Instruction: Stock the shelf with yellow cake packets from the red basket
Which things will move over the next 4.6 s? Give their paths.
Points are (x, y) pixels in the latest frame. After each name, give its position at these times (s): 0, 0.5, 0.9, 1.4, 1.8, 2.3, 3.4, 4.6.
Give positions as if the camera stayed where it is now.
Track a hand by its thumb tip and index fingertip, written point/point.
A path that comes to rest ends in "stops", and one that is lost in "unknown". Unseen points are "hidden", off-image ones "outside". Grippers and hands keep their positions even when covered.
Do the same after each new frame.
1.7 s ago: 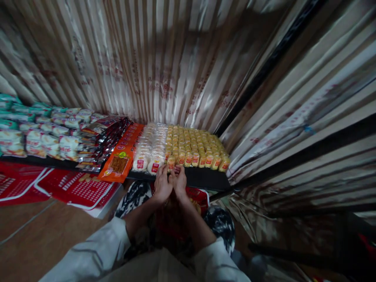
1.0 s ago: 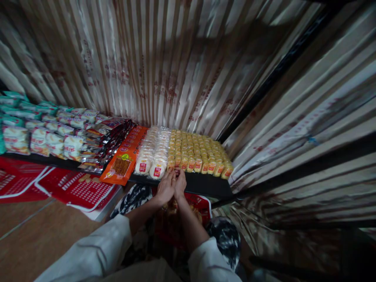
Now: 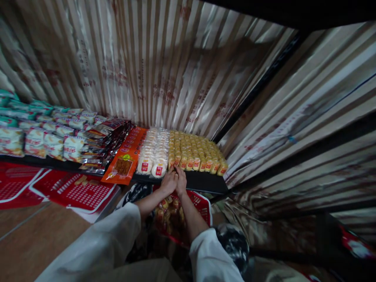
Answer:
red plastic basket of yellow cakes: (179, 216) (179, 216) (179, 216) (179, 216) (179, 216) (180, 216) (170, 208) (174, 209)
right hand: (176, 174)/(173, 166) (175, 175)/(173, 167) (175, 175)/(172, 166) (177, 173)/(174, 171) (172, 192)/(171, 191) (160, 233)/(153, 224) (145, 233)/(147, 227) (165, 178)/(163, 178)

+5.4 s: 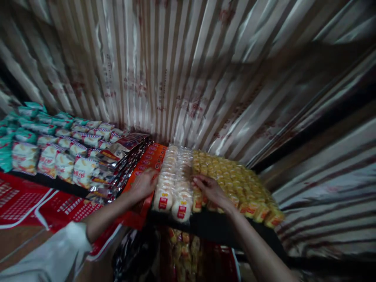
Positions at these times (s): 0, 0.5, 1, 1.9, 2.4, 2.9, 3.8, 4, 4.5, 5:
right hand: (194, 179)/(189, 178) (185, 144)/(183, 142) (179, 145)/(178, 145) stops

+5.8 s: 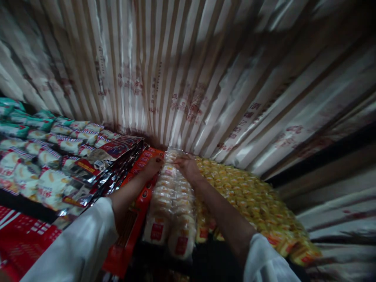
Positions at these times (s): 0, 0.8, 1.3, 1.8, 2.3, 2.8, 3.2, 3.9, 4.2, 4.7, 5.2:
left hand: (164, 162)/(164, 163) (162, 168)/(163, 168) (164, 177)/(160, 179) (164, 171)/(164, 172) (160, 180)/(160, 180) (160, 173)/(161, 174) (157, 184)/(154, 186) (159, 181)/(157, 181) (155, 190)/(154, 190) (158, 183)/(158, 182) (154, 199)/(152, 202)
right hand: (174, 164)/(174, 165) (174, 167)/(174, 168) (176, 169)/(175, 170) (172, 175)/(173, 175) (173, 174)/(172, 175) (171, 178)/(171, 175) (171, 177)/(171, 178) (170, 182)/(171, 183) (170, 182)/(171, 184) (169, 190)/(169, 190) (168, 189)/(169, 189)

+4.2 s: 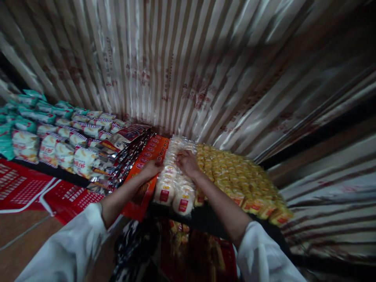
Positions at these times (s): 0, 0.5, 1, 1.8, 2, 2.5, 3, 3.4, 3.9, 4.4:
left hand: (163, 168)/(162, 169) (165, 163)/(165, 162) (162, 174)/(161, 176) (162, 170)/(158, 170) (163, 187)/(157, 184) (163, 183)/(159, 177) (183, 144)/(187, 144) (186, 141)/(189, 143) stops
right hand: (176, 162)/(176, 164) (174, 168)/(175, 168) (174, 167)/(175, 168) (174, 173)/(173, 172) (173, 173)/(173, 173) (179, 165)/(177, 164) unknown

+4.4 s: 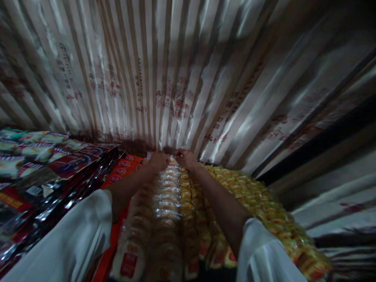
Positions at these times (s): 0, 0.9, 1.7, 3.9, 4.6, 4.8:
left hand: (167, 161)/(169, 163) (164, 158)/(167, 158) (166, 164)/(166, 164) (165, 177)/(165, 175) (164, 177)/(166, 176) (163, 183)/(162, 184)
right hand: (176, 157)/(174, 156) (175, 164)/(173, 164) (174, 171)/(173, 171) unknown

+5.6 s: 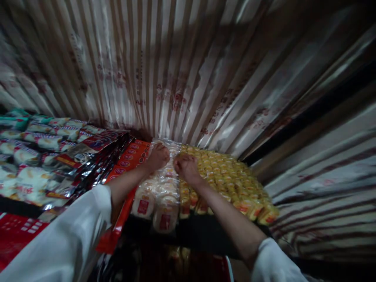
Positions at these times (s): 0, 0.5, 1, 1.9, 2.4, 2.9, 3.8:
left hand: (167, 157)/(168, 157) (168, 162)/(168, 164) (168, 162)/(167, 164) (165, 170)/(165, 168) (163, 171)/(163, 171) (164, 171)/(164, 172) (164, 178)/(164, 178)
right hand: (176, 164)/(175, 165) (173, 172)/(173, 173) (172, 172)/(173, 173) (172, 178)/(172, 181) (172, 176)/(170, 175) (170, 182)/(170, 184) (170, 193)/(171, 193)

